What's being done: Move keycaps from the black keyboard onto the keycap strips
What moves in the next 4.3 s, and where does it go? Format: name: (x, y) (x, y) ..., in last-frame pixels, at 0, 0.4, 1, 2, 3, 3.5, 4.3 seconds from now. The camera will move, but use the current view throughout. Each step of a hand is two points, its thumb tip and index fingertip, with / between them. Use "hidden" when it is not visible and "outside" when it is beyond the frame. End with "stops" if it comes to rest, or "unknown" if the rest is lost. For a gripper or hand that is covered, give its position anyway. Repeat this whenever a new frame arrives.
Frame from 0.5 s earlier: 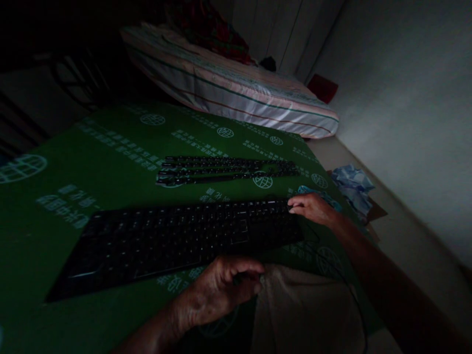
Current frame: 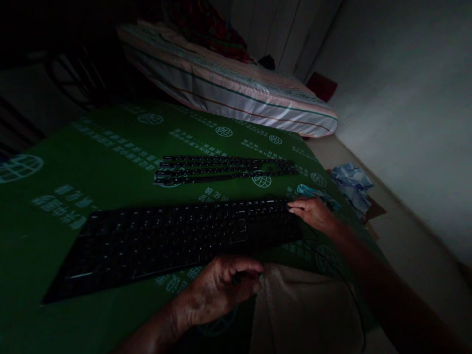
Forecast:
left hand: (260, 288)/(264, 275) (260, 286)/(265, 275) (261, 285)/(264, 275) (263, 287)/(263, 273) (82, 280)/(87, 251) (48, 289)/(64, 265) (91, 258)/(106, 249)
right hand: (291, 210)/(284, 208) (290, 214)/(286, 206) (286, 216)/(285, 207) (289, 214)/(284, 208) (259, 269)/(258, 254) (260, 275)/(260, 257) (263, 266)/(266, 252)

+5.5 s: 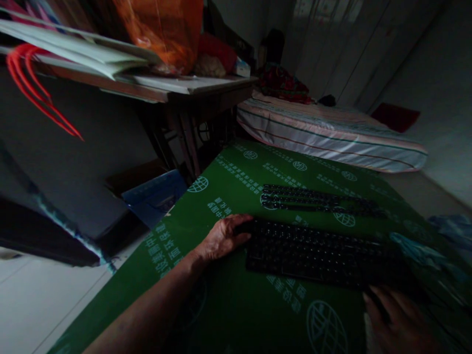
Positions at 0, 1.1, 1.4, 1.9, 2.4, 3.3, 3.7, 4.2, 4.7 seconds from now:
left hand: (250, 236)/(255, 219) (249, 237)/(256, 220) (248, 237)/(255, 220) (243, 226)/(247, 216) (241, 219)/(242, 211) stops
right hand: (379, 311)/(365, 301) (377, 310)/(365, 301) (379, 310)/(365, 301) (382, 312)/(368, 303) (382, 312)/(369, 304) (380, 312)/(365, 302) (378, 309)/(366, 302) (378, 310)/(365, 305) (383, 292)/(376, 274)

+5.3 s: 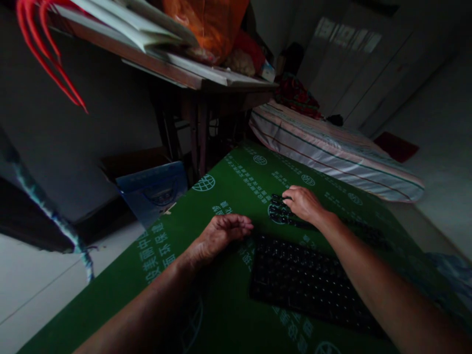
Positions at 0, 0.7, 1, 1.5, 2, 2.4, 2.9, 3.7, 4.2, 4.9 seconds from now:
small black keycap: hidden (276, 195) (274, 195) (257, 228) (261, 246) (261, 247) (260, 245) (260, 247) stops
left hand: (250, 233)/(252, 225) (251, 233)/(252, 227) (250, 233)/(251, 226) (253, 235)/(256, 231) (259, 249)/(259, 244) (259, 249)/(260, 242) (259, 248)/(262, 240) (260, 249)/(263, 244) stops
right hand: (285, 202)/(282, 201) (277, 199)/(274, 195) (275, 197)/(274, 197) (262, 231)/(260, 234) (264, 247)/(259, 250) (263, 249)/(258, 250) (265, 249)/(257, 246) (267, 250)/(260, 250) stops

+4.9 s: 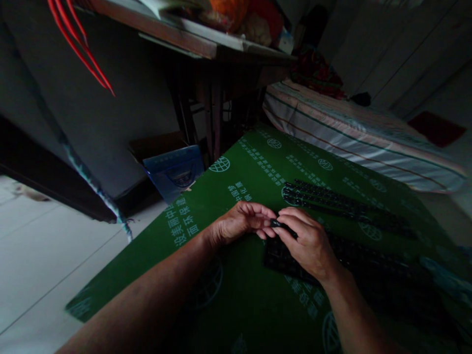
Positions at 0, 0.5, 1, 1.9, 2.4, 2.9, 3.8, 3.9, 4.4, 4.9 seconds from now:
small black keycap: (274, 223) (285, 222) (278, 231) (276, 231) (277, 232) (277, 232) hidden hidden hidden hidden
left hand: (273, 224)/(278, 220) (267, 208)/(266, 204) (269, 210)/(268, 208) (270, 218)/(271, 212) (270, 220)/(272, 214) (275, 231)/(277, 216) (276, 232)/(276, 213) (275, 233)/(276, 212) (273, 225)/(277, 213) (272, 222)/(276, 215)
right hand: (279, 225)/(273, 223) (291, 224)/(286, 221) (280, 234)/(276, 230) (279, 233)/(274, 231) (280, 233)/(276, 231) (279, 233)/(276, 234) (279, 244)/(276, 232) (278, 243)/(276, 232) (282, 245)/(276, 234) (295, 239)/(291, 223)

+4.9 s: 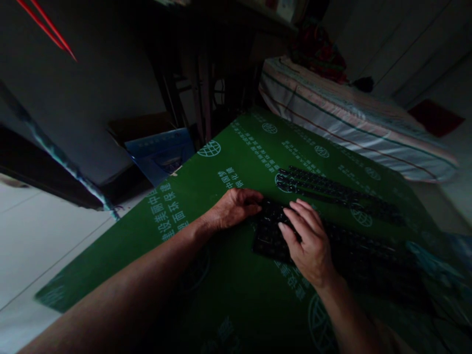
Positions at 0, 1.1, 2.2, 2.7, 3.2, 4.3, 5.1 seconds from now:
small black keycap: hidden hidden hidden (290, 165) (288, 165) (287, 195) (276, 222)
left hand: (261, 210)/(265, 203) (271, 219)/(266, 197) (263, 202)/(264, 199) (260, 204)/(262, 198) (259, 205)/(262, 199) (262, 206)/(265, 199) (263, 207)/(265, 199)
right hand: (284, 226)/(280, 210) (301, 226)/(291, 219) (300, 168)/(295, 170) (291, 166)/(289, 166) (287, 167)/(285, 166) (285, 198)/(283, 195) (278, 223)/(272, 222)

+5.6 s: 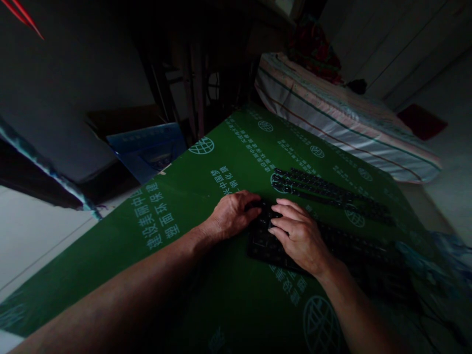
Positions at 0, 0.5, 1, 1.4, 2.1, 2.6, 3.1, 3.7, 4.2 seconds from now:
left hand: (259, 210)/(261, 200) (261, 213)/(261, 200) (260, 212)/(261, 200) (260, 210)/(261, 200) (275, 221)/(263, 197) (274, 220)/(263, 196) (267, 209)/(263, 199) (260, 264)/(259, 239) (283, 259)/(271, 222)
right hand: (272, 226)/(268, 227) (272, 225)/(268, 226) (267, 239)/(267, 221) (267, 241)/(266, 223) (295, 237)/(289, 223) (304, 233)/(297, 222) (317, 228)/(311, 217) (355, 221)/(345, 215) (354, 219)/(342, 212)

